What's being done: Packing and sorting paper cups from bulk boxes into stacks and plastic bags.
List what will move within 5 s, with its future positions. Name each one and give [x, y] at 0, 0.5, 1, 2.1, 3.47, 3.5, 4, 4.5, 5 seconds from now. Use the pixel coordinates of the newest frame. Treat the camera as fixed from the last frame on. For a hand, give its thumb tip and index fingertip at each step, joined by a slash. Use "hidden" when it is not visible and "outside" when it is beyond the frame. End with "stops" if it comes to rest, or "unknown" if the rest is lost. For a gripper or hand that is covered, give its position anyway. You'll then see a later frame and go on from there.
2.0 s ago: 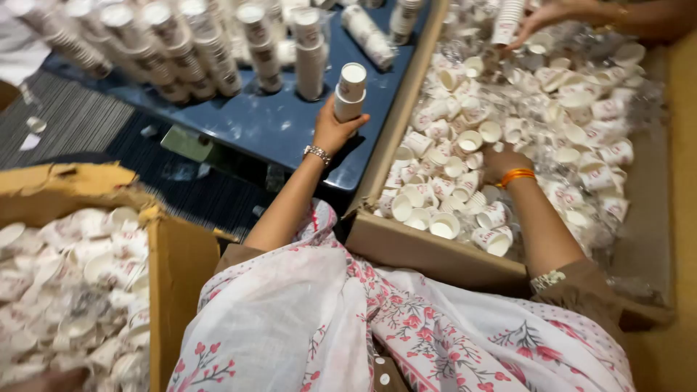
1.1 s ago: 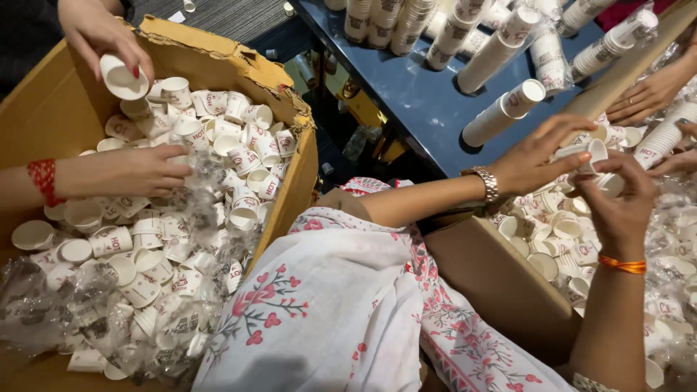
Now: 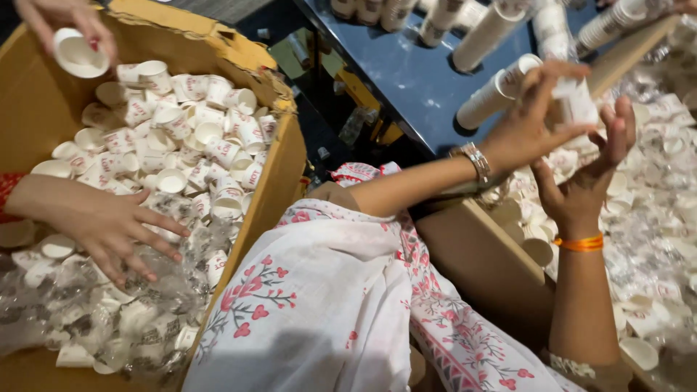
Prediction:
white paper cup: [574, 105] [561, 70] [540, 96] stops
clear printed plastic sleeve: hidden hidden hidden [623, 311] [678, 276] [677, 275] [682, 269] [671, 269] [661, 266]
left hand: [592, 131]/[584, 70] [567, 95]/[579, 54] [568, 135]/[579, 73] [610, 274]/[629, 253] [679, 254]/outside [680, 256]/outside outside outside [693, 229]/outside
right hand: [532, 157]/[617, 126] [539, 166]/[545, 154] [591, 186]/[609, 167] [615, 291]/[617, 289] outside outside outside outside outside

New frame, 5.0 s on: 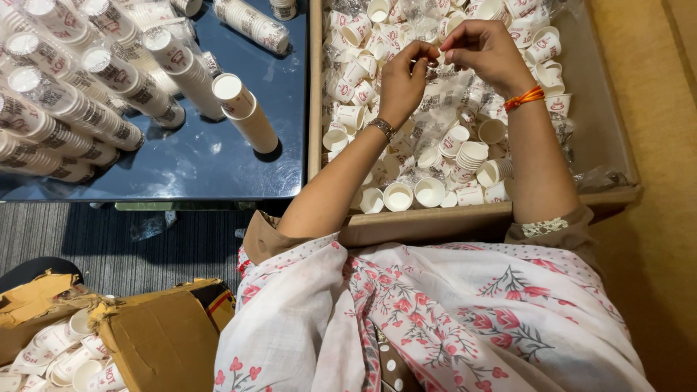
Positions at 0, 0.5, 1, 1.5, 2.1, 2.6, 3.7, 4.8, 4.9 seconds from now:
left hand: [425, 55]/[434, 51] [445, 63]/[438, 51] [434, 66]/[431, 53] [438, 66]/[431, 48] [436, 68]/[435, 57] [435, 58]/[432, 60] [447, 82]/[434, 79] [418, 35]/[422, 39] [420, 34]/[424, 37]

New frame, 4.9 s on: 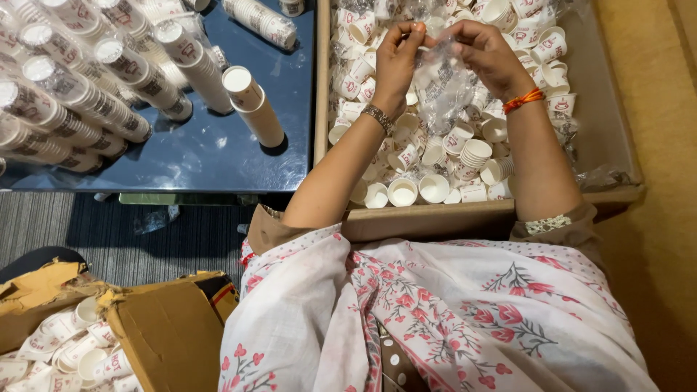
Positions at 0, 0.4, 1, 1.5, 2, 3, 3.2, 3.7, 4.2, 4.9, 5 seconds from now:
tall stack of white paper cups: [258, 114] [258, 114] [258, 114] [269, 116] [285, 103] [266, 100] [261, 91] [258, 92] [423, 67] [469, 101] [463, 111]
clear printed plastic sleeve: [442, 87] [468, 61] [276, 41] [276, 40] [274, 56] [238, 72] [235, 65] [248, 78] [413, 68] [455, 105] [449, 115]
left hand: [421, 27]/[425, 31] [405, 34]/[402, 48] [245, 18]/[252, 31] [250, 32]/[255, 29] [255, 57]/[261, 50] [228, 79]/[232, 87] [225, 75]/[233, 77] [239, 106]/[239, 112] [362, 10]/[384, 8] [478, 73]/[468, 57] [471, 72]/[463, 59]
right hand: [452, 48]/[448, 42] [413, 20]/[403, 27] [264, 5]/[277, 25] outside/[296, 22] [296, 14]/[292, 29] [269, 62]/[271, 69] [265, 63]/[269, 68] [282, 88]/[285, 85] outside/[410, 4] [487, 20]/[479, 50] [483, 24]/[478, 52]

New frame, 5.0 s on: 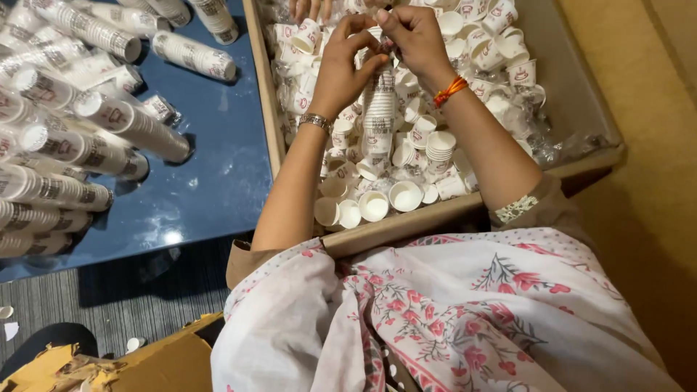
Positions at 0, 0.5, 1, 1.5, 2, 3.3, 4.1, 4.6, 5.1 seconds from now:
tall stack of white paper cups: [379, 103] [372, 88] [377, 91] [386, 103] [383, 104] [370, 97] [384, 100] [385, 104] [382, 106]
clear printed plastic sleeve: [379, 107] [370, 93] [375, 96] [384, 107] [381, 108] [368, 101] [382, 105] stops
left hand: [387, 61]/[376, 50] [362, 37]/[352, 39] [375, 36]/[356, 24] [367, 41]/[362, 34] [368, 43]/[368, 43] [360, 31]/[352, 25] [356, 17]/[364, 27] [351, 12]/[359, 26] [358, 19]/[360, 26]
right hand: [384, 12]/[391, 39] [369, 57]/[369, 45] [371, 44]/[374, 48] [370, 45]/[386, 46] [372, 51]/[376, 36] [368, 45]/[378, 50] [379, 17]/[387, 36] [386, 9]/[389, 36] [380, 15]/[387, 37]

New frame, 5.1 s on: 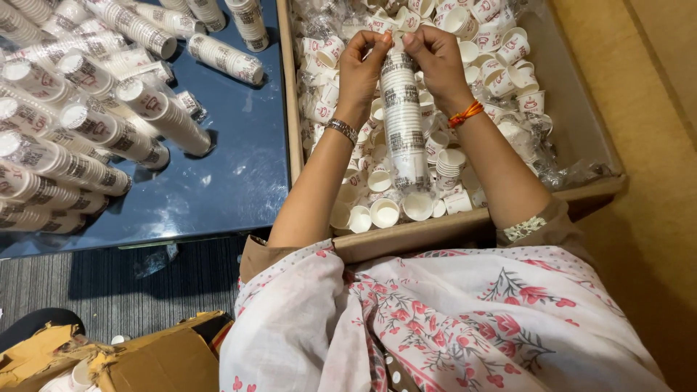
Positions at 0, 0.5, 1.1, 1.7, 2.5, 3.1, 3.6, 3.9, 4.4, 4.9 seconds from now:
tall stack of white paper cups: [403, 118] [408, 112] [389, 80] [424, 3] [169, 105] [157, 132] stops
clear printed plastic sleeve: [403, 120] [408, 116] [391, 85] [427, 2] [166, 100] [152, 130] stops
short stack of white paper cups: hidden hidden hidden hidden hidden hidden [397, 53] [394, 69] [389, 75] [384, 77]
left hand: [386, 37]/[387, 44] [410, 60]/[405, 58] [360, 43]/[371, 52] [378, 47]/outside [214, 129]/[179, 128] [215, 144]/[150, 128] [406, 98]/[401, 35] [402, 91]/[390, 51] [399, 84]/[382, 61] [398, 87]/[377, 54]
right hand: [408, 36]/[411, 56] [411, 32]/[422, 53] [378, 86]/[370, 46] [383, 61]/[388, 32] [393, 135]/[379, 116] [407, 136]/[401, 129] [402, 82]/[394, 74] [394, 82]/[397, 85] [400, 57]/[407, 68] [389, 75]/[391, 81]

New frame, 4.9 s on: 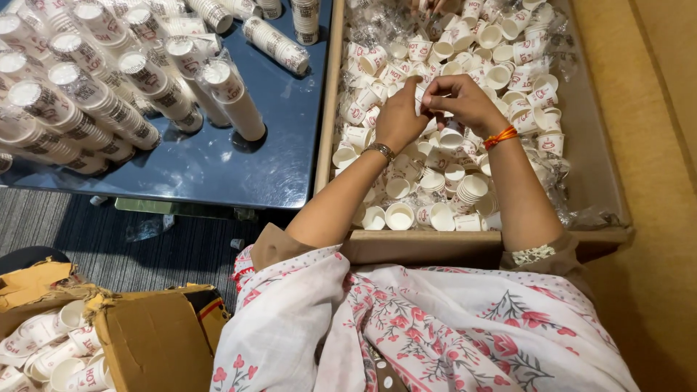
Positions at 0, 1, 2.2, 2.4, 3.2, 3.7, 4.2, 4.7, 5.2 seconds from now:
left hand: [431, 111]/[417, 78] [448, 119]/[428, 91] [436, 110]/[416, 70] [430, 113]/[416, 67] [433, 138]/[434, 120] [423, 118]/[408, 93] [427, 119]/[412, 95] [424, 119]/[412, 96] [419, 113]/[408, 78]
right hand: [426, 99]/[427, 105] [460, 109]/[471, 89] [425, 89]/[425, 74] [422, 94]/[421, 67] [376, 161]/[378, 160] [434, 89]/[437, 83] [402, 143]/[417, 120] [399, 151]/[400, 131] [439, 76]/[437, 66]

